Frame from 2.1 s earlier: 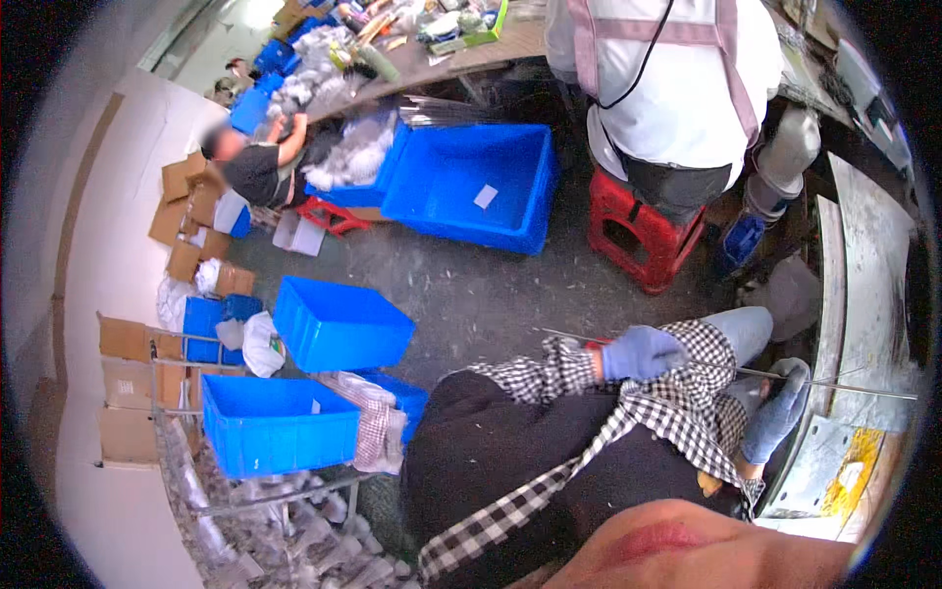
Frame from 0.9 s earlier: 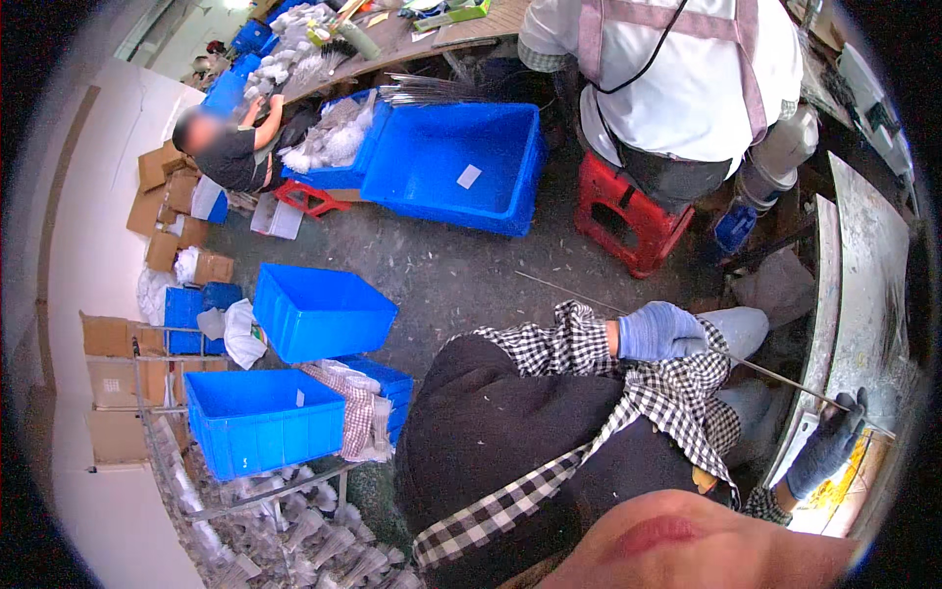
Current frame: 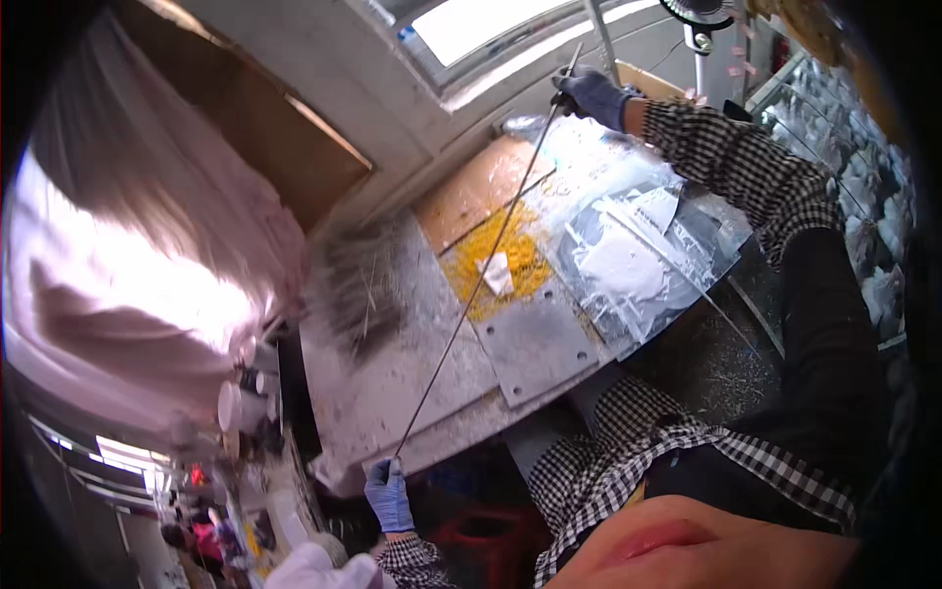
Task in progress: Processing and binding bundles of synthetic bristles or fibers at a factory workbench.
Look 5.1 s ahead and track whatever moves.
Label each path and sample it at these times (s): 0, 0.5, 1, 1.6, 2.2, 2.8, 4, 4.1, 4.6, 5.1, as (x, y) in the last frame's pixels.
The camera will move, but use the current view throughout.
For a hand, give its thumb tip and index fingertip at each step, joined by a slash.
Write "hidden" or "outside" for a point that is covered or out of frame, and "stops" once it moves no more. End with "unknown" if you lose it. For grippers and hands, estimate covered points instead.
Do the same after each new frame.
long thin metal rod: (489, 261) (464, 182) hidden hidden hidden hidden hidden hidden hidden hidden
bundle of gray bristles: (368, 317) (368, 317) (368, 317) (368, 317) (368, 317) (368, 317) (361, 305) (369, 296) (371, 325) (386, 360)
left hand: (397, 462)/(398, 464) (399, 347)/(402, 348) (308, 249)/(301, 243) (257, 213)/(265, 213) (484, 362)/(480, 345) (479, 359)/(471, 334) (374, 319)/(358, 291) (381, 318)/(367, 291) (387, 341)/(370, 325) (397, 375)/(386, 354)
right hand: (546, 74)/(552, 90) (544, 27)/(549, 27) (525, 21)/(527, 26) (541, 242)/(534, 261) (504, 375)/(486, 366) (487, 356)/(488, 356) (360, 275)/(361, 273) (369, 267)/(369, 265) (440, 344)/(441, 341) (450, 264)/(446, 260)

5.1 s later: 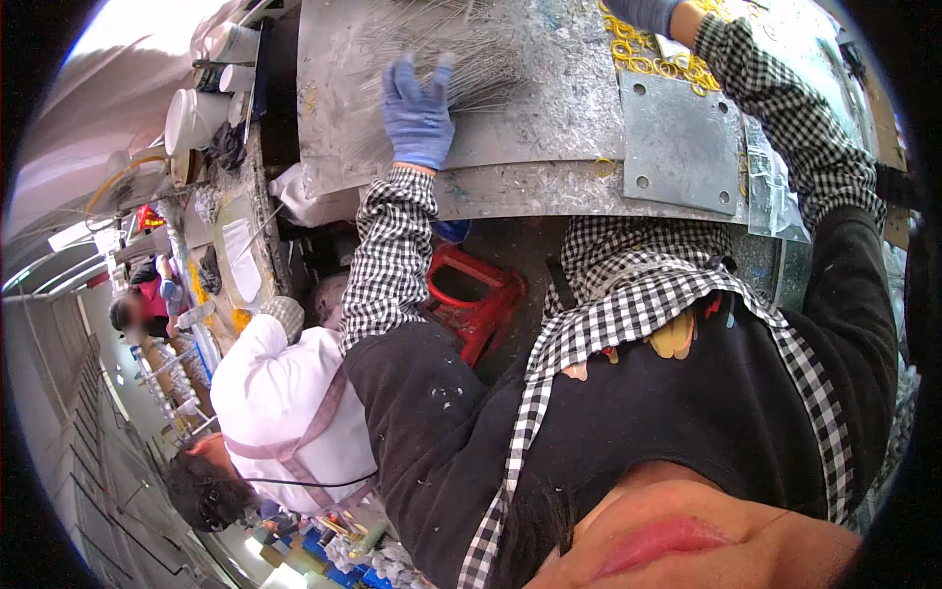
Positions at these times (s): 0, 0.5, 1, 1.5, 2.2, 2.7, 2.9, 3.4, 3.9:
bundle of gray bristles: (442, 74) (447, 131) (456, 162) (444, 153) (495, 171) (729, 307) (724, 214) (731, 316) (695, 272)
left hand: (445, 98)/(446, 65) (461, 129)/(459, 108) (478, 160)/(468, 146) (471, 154)/(457, 121) (495, 162)/(481, 138) (704, 157)/(712, 114) (720, 157)/(725, 121) (705, 169)/(703, 119) (674, 167)/(657, 128)
right hand: (596, 1)/outside (452, 94)/(437, 82) (461, 104)/(434, 95) (443, 72)/(424, 69) (528, 80)/outside (685, 206)/(749, 127) (669, 153)/(664, 88) (636, 219)/(693, 78) (619, 204)/(649, 125)

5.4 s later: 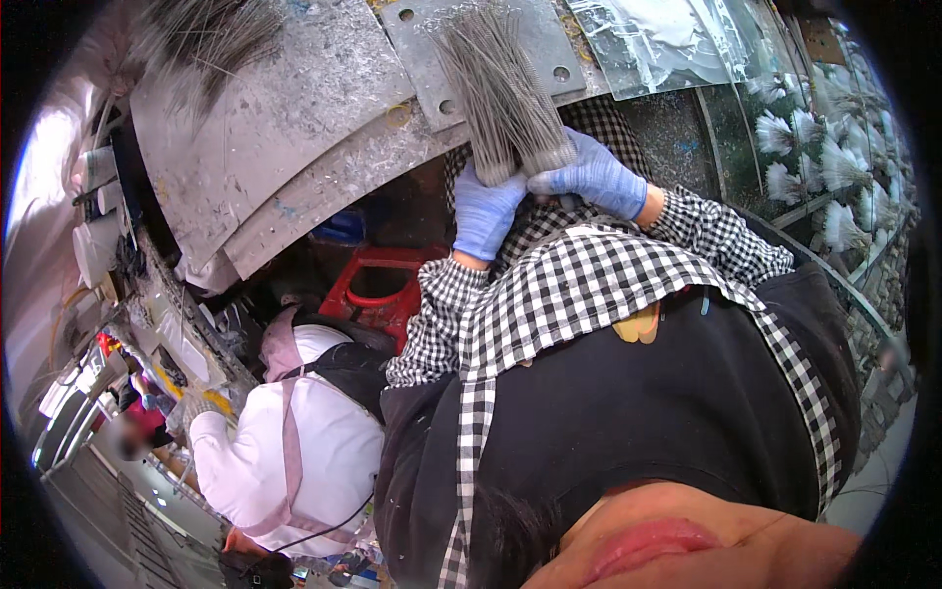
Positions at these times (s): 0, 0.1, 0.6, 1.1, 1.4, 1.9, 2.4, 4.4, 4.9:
bundle of gray bristles: (503, 103) (498, 105) (498, 99) (528, 105) (509, 126) (508, 146) (511, 117) (625, 70) (516, 107)
left hand: (530, 176)/(510, 157) (503, 184)/(482, 170) (523, 196)/(517, 181) (546, 154)/(590, 155) (605, 229)/(564, 176) (542, 200)/(532, 152) (616, 118)/outside (575, 146)/(517, 36) (570, 190)/(557, 156)
right hand: (540, 191)/(529, 151) (564, 182)/(551, 148) (563, 170)/(556, 148) (556, 226)/(538, 134) (556, 220)/(529, 170) (580, 236)/(552, 197) (560, 189)/(514, 102) (548, 149)/(520, 99) (556, 205)/(543, 150)

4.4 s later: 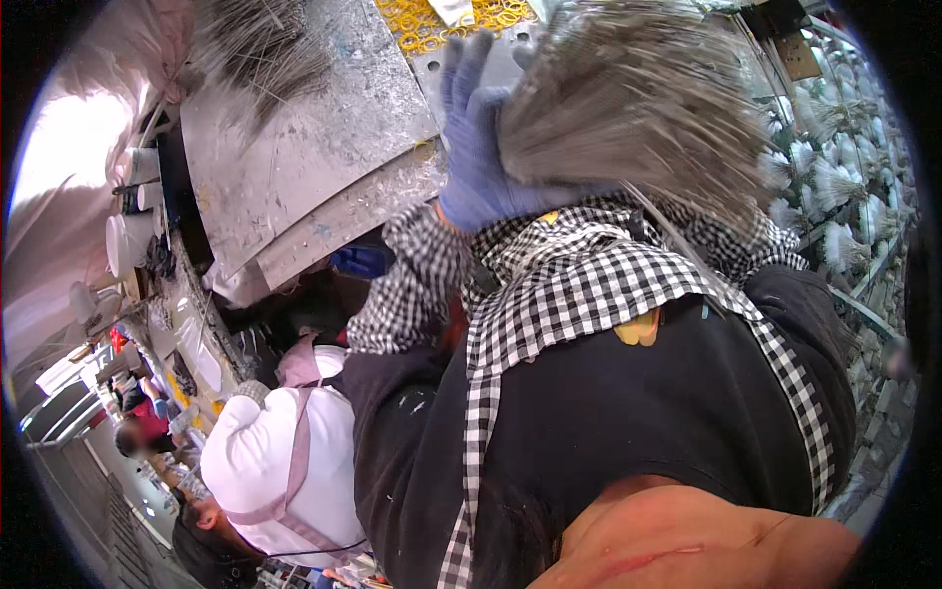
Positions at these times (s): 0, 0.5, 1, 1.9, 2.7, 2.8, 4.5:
bundle of gray bristles: (618, 110) (527, 145) (530, 142) (517, 177) (440, 61) (428, 72) (468, 42)
left hand: (572, 177)/(525, 84) (571, 218)/(562, 189) (567, 194)/(573, 192) (573, 256)/(562, 197) (473, 34)/(454, 8) (466, 39)/(446, 13) (524, 30)/(482, 4)
right hand: (554, 182)/(531, 138) (561, 233)/(550, 184) (564, 216)/(541, 208) (564, 259)/(538, 203) (449, 129)/(466, 54) (444, 133)/(456, 60) (456, 111)/(459, 62)

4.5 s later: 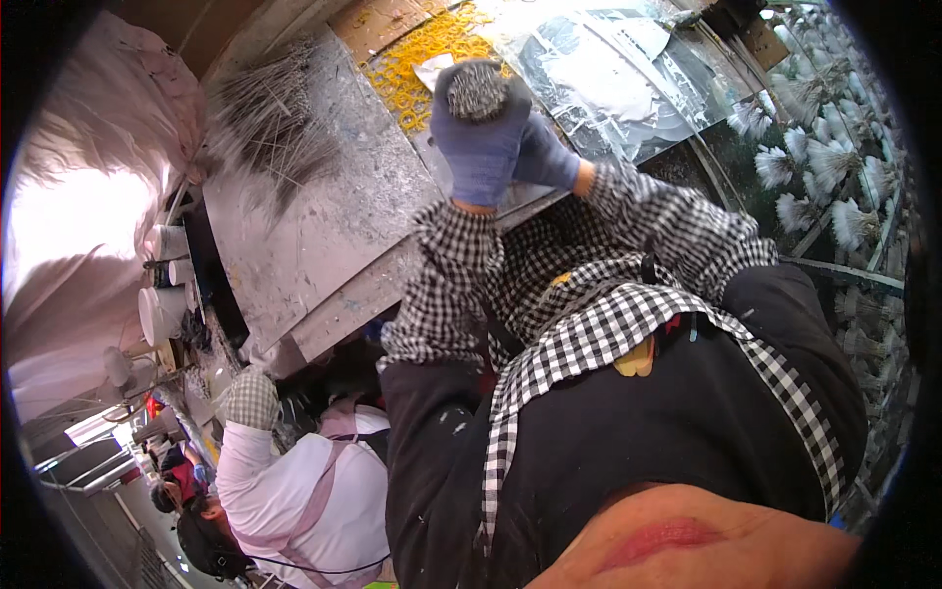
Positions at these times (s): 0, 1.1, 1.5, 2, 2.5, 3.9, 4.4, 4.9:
bundle of gray bristles: (478, 97) (606, 123) (612, 75) (609, 88) (604, 77) hidden hidden (485, 144)
left hand: (527, 82)/(486, 61) (667, 50)/(662, 47) outside (658, 5)/(647, 7) outside (634, 0)/outside unknown
right hand: (475, 164)/(471, 116) (579, 117)/(581, 89) (582, 58)/(584, 51) (584, 61)/(588, 50) (581, 49)/(588, 43) (598, 69)/(591, 57) (665, 63)/(658, 50) (529, 111)/(505, 88)

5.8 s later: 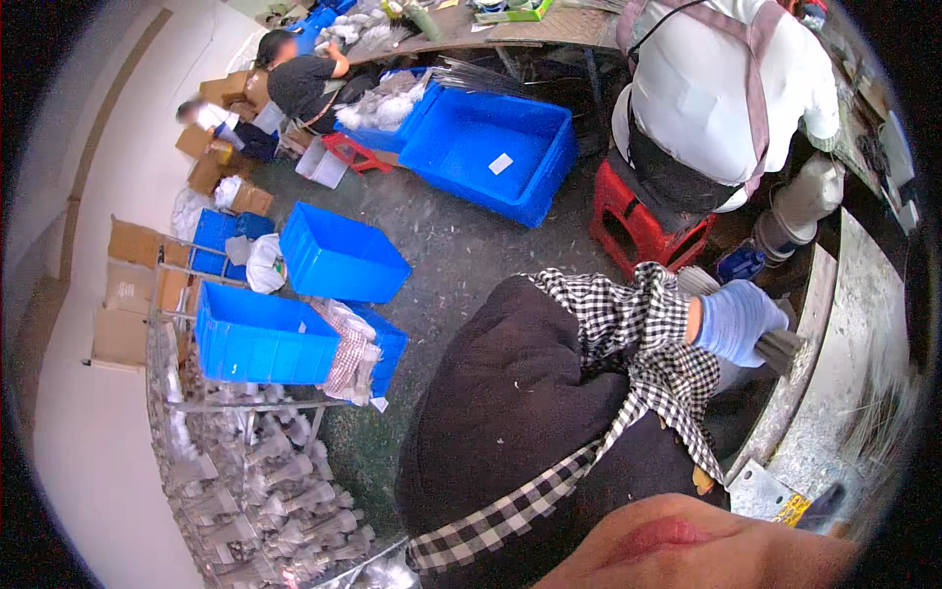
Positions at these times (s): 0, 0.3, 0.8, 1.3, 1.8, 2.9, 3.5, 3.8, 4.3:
bundle of gray bristles: (743, 321) (784, 336) (775, 314) (788, 321) (782, 308) (804, 347) (808, 513) (783, 479) (800, 462)
left hand: (759, 363)/(768, 342) (785, 370)/(788, 348) (769, 346)/(778, 321) (777, 354)/(783, 330) (775, 333)/(779, 315) (782, 391)/(796, 370) (770, 534)/(785, 531) (805, 461)/(787, 497) (802, 460)/(797, 480)
right hand: (829, 496)/(836, 491) (796, 384)/(794, 372) (793, 348)/(810, 329) (798, 354)/(811, 337) (788, 376)/(790, 343) (843, 369)/(836, 332) unknown

